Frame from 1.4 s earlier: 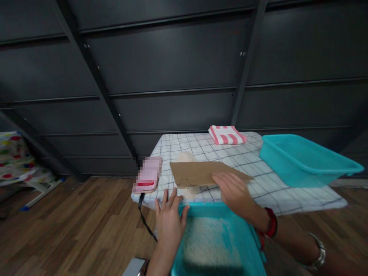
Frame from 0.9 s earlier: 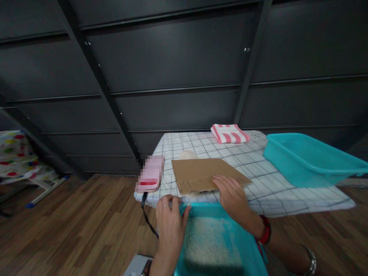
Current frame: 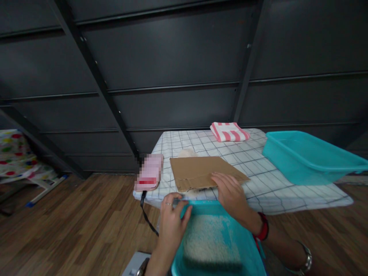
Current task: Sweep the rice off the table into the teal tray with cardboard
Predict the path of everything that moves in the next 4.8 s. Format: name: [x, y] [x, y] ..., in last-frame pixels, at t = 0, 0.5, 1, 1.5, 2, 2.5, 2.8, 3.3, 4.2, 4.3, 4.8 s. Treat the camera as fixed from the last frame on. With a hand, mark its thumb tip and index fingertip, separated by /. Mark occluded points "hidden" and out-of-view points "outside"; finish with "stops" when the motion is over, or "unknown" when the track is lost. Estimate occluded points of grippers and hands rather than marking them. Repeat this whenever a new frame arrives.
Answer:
brown cardboard sheet: [204, 172] [205, 172] [199, 170] [223, 144] [220, 148] [226, 149] [228, 157] [232, 164] [237, 184] [239, 188] [254, 182]
left hand: [188, 205]/[189, 205] [182, 203]/[182, 195] [177, 203]/[179, 196] [178, 202]/[182, 191] [180, 203]/[182, 195] [180, 203]/[180, 187] stops
right hand: [220, 185]/[208, 178] [222, 184]/[209, 177] [216, 182]/[204, 176] [233, 145]/[223, 142] [225, 145]/[218, 145] [234, 147]/[227, 145] [237, 154]/[229, 153] [246, 164]/[234, 163] [261, 184]/[241, 189] [264, 188]/[243, 195] [292, 187]/[262, 192]

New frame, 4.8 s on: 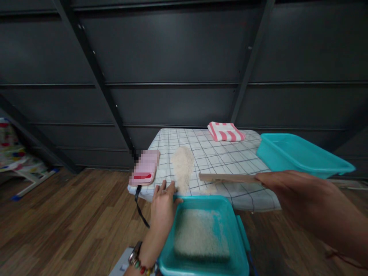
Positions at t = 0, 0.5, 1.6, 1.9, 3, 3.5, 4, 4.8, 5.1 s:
brown cardboard sheet: [247, 179] hidden [238, 165] [252, 180] [235, 174] [210, 144] [217, 149] [225, 153] [226, 157]

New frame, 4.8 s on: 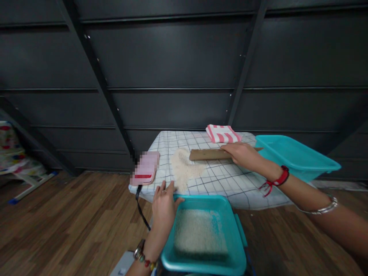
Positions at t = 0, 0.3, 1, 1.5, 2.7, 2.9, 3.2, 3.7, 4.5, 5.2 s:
brown cardboard sheet: [221, 154] [222, 158] [227, 156] [227, 166] [248, 190] [252, 195] [246, 186] [215, 145] [211, 146] [219, 157]
right hand: [232, 153]/[221, 151] [238, 152]/[226, 152] [240, 153]/[229, 151] [245, 163]/[230, 164] unknown

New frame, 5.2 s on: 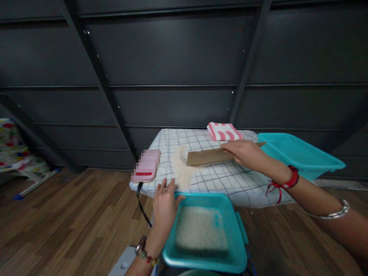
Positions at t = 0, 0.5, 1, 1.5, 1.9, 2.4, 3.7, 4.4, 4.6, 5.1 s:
brown cardboard sheet: [220, 155] [219, 156] [224, 156] [232, 152] [231, 160] [234, 164] [225, 157] [231, 181] [233, 189] [238, 166]
right hand: [233, 151]/[219, 150] [233, 153]/[217, 152] [238, 156]/[224, 155] [243, 153]/[231, 152] [247, 157]/[232, 155] [247, 163]/[234, 161] [241, 152]/[229, 151] [247, 182]/[233, 185] [252, 189]/[244, 203] [254, 168]/[238, 167]

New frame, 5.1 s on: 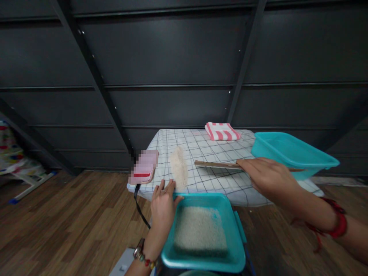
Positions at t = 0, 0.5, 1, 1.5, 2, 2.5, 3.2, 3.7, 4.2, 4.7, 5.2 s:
brown cardboard sheet: [236, 166] [201, 137] [193, 138] [199, 136] [196, 143] [187, 143] [210, 137] [215, 148] [216, 150] [224, 158] [227, 173]
right hand: [251, 167]/[235, 167] [208, 137]/[200, 136] [201, 136]/[193, 136] [208, 134]/[199, 133] [208, 138]/[197, 138] [197, 138]/[188, 140] [215, 134]/[209, 132] [222, 145]/[214, 143] [225, 149]/[214, 149] [235, 156]/[223, 154] [244, 172]/[225, 172]

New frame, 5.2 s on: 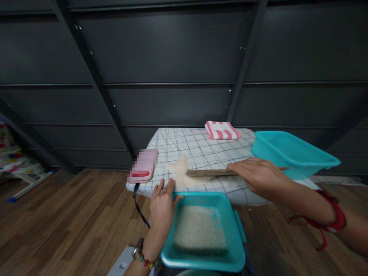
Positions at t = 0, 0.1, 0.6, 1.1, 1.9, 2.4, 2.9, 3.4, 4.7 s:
brown cardboard sheet: [227, 172] [229, 180] [237, 185] [217, 161] [202, 142] [209, 151] [216, 148] [225, 167] hidden
right hand: [244, 171]/[225, 172] [245, 177]/[231, 183] [268, 186]/[247, 191] unknown

